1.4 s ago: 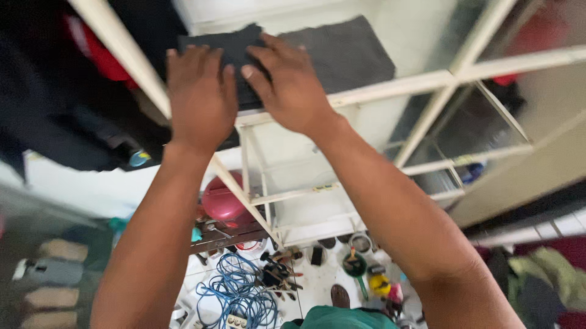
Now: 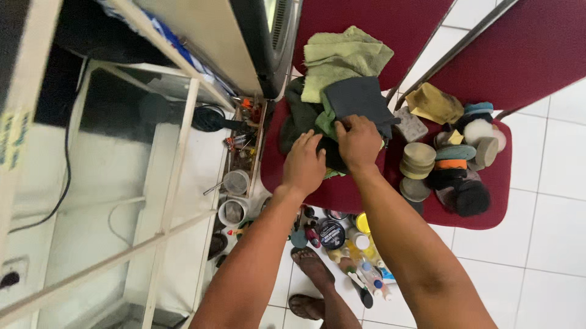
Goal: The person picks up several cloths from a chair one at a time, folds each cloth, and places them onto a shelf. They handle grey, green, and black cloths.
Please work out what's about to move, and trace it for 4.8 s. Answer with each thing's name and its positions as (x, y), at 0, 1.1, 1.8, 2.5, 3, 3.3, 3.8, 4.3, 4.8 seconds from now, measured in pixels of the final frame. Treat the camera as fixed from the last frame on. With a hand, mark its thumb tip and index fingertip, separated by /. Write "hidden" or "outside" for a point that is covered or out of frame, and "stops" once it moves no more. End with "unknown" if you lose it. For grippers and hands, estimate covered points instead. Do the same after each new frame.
dark grey cloth: (358, 101) (445, 96) (380, 188) (328, 268) outside outside outside outside hidden
green cloth: (327, 119) (361, 110) (337, 122) stops
left hand: (322, 150)/(320, 136) (388, 19)/(379, 17) (396, 176)/(408, 119) (320, 283)/(325, 264) outside outside outside outside unknown
right hand: (339, 124)/(346, 124) (514, 127)/(516, 118) (401, 199)/(398, 194) (352, 247)/(350, 241) outside outside outside outside unknown

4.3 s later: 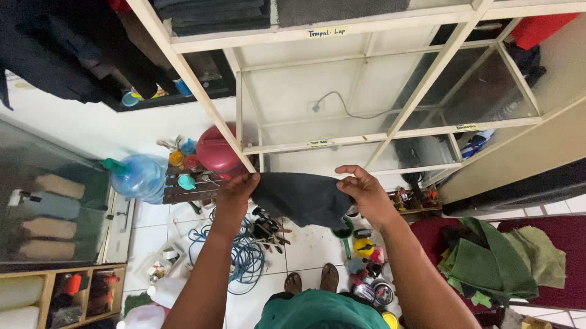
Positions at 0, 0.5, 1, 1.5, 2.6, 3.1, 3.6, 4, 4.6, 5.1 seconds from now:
dark grey cloth: (299, 196) (320, 205) (340, 211) (310, 195) (318, 187) (324, 192) (314, 177) (315, 189) (318, 201) (316, 194)
left hand: (259, 175)/(262, 177) (271, 191)/(281, 199) (321, 185)/(331, 188) (297, 169)/(302, 166) (280, 166)/(287, 170) (308, 174)/(318, 177) (297, 182)/(289, 171) (303, 194)/(302, 179) (300, 201)/(300, 194) (286, 178)/(291, 181)
right hand: (341, 184)/(338, 172) (364, 181)/(359, 186) (340, 194)/(340, 206) (337, 220)/(350, 209) (348, 159)/(341, 159) (342, 162)/(335, 164) (336, 182)/(346, 153) (331, 196)/(329, 179) (338, 195)/(332, 185) (342, 173)/(335, 175)

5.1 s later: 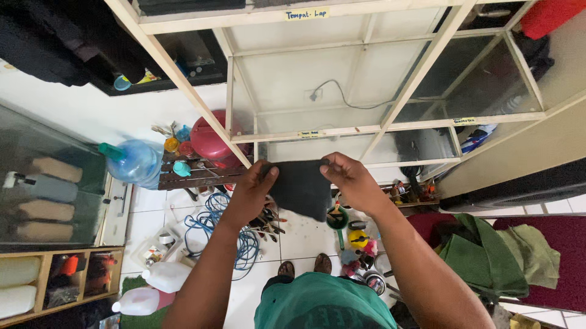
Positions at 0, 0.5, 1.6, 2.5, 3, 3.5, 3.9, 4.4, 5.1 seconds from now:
dark grey cloth: (300, 187) (295, 182) (307, 174) outside outside outside outside outside hidden
left hand: (270, 170)/(277, 173) (289, 184)/(281, 165) (279, 163)/(284, 157) outside outside outside outside outside (344, 199)/(343, 184)
right hand: (327, 167)/(321, 168) (311, 187)/(311, 171) (316, 163)/(313, 154) outside outside outside outside outside (357, 202)/(366, 194)

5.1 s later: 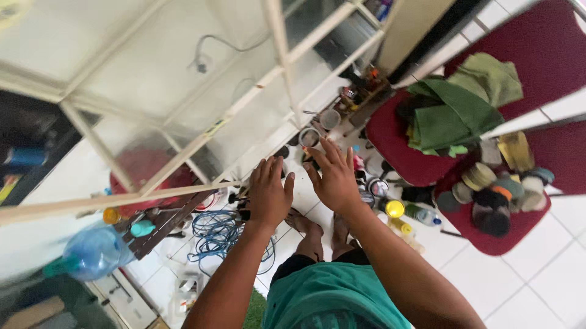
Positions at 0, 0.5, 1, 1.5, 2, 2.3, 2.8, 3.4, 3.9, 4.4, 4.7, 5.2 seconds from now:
green cloth: (451, 116) (451, 116) (451, 116) (462, 120) (402, 162) (373, 197) (342, 175) (334, 171) (319, 177) (317, 201) (317, 202) (305, 219)
left hand: (291, 172)/(280, 155) (375, 163)/(369, 157) (424, 153)/(431, 146) (414, 157)/(422, 145) (381, 158)/(385, 145) (338, 182)/(343, 163) (276, 209)/(276, 198) (261, 204)/(257, 201) (318, 182)/(310, 177) (310, 195)/(302, 186) (304, 210)/(308, 203) (255, 211)/(262, 209)
right hand: (305, 165)/(308, 150) (392, 166)/(397, 156) (415, 162)/(422, 149) (426, 156)/(428, 145) (414, 153)/(409, 150) (378, 168)/(376, 163) (386, 144)/(393, 138) (398, 124)/(402, 121) (326, 184)/(329, 180) (325, 199)/(315, 198) (334, 181)/(310, 169) (332, 178)/(323, 176)

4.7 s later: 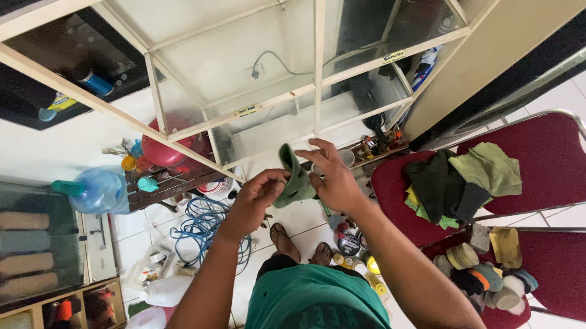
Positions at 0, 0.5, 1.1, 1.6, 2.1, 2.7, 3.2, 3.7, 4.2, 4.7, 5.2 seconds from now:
green cloth: (294, 179) (279, 194) (284, 169) (302, 197) (287, 185) (253, 175) (221, 185) (196, 199) (239, 191) (272, 221) (241, 203)
left hand: (281, 181)/(287, 179) (243, 172)/(249, 174) (237, 160)/(240, 158) (298, 197)/(281, 156) (287, 157)/(289, 149) (184, 152)/(181, 149) (155, 160)/(156, 163) (246, 167)/(249, 164) (195, 169)/(195, 162) (268, 193)/(264, 194) (217, 173)/(216, 178)
right hand: (315, 172)/(299, 152) (315, 172)/(309, 167) (321, 155)/(313, 144) (295, 179)/(290, 152) (312, 184)/(307, 179) (341, 182)/(338, 174) (312, 209)/(313, 202) (260, 187)/(252, 152) (282, 186)/(280, 180) (277, 204)/(268, 180) (299, 207)/(294, 201)

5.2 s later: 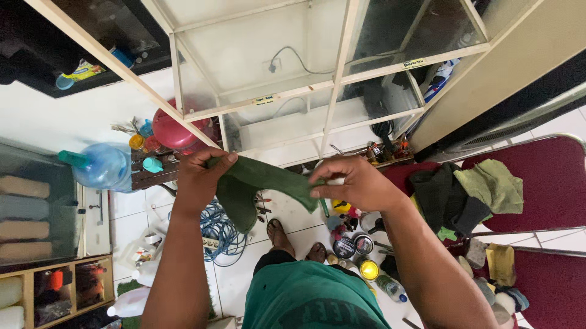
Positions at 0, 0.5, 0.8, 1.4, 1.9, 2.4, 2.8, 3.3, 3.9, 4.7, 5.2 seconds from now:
green cloth: (256, 184) (269, 184) (265, 172) (299, 163) (292, 153) (293, 156) (289, 166) (292, 175) (298, 164) (280, 111) outside
left hand: (234, 154)/(232, 159) (235, 152)/(234, 157) (241, 162)/(233, 157) (232, 166)/(227, 163) (264, 160)/(256, 152) (283, 157)/(281, 148) (273, 153)/(273, 143) (278, 185)/(276, 171) (277, 168)/(284, 167) (259, 126)/(249, 95) outside
right hand: (313, 193)/(309, 186) (326, 177)/(328, 177) (332, 166)/(330, 157) (359, 132)/(366, 129) (319, 152)/(321, 146) (291, 160)/(292, 153) (295, 162)/(295, 137) (298, 152)/(298, 140) (312, 136)/(317, 131) (315, 127)/(310, 85) outside

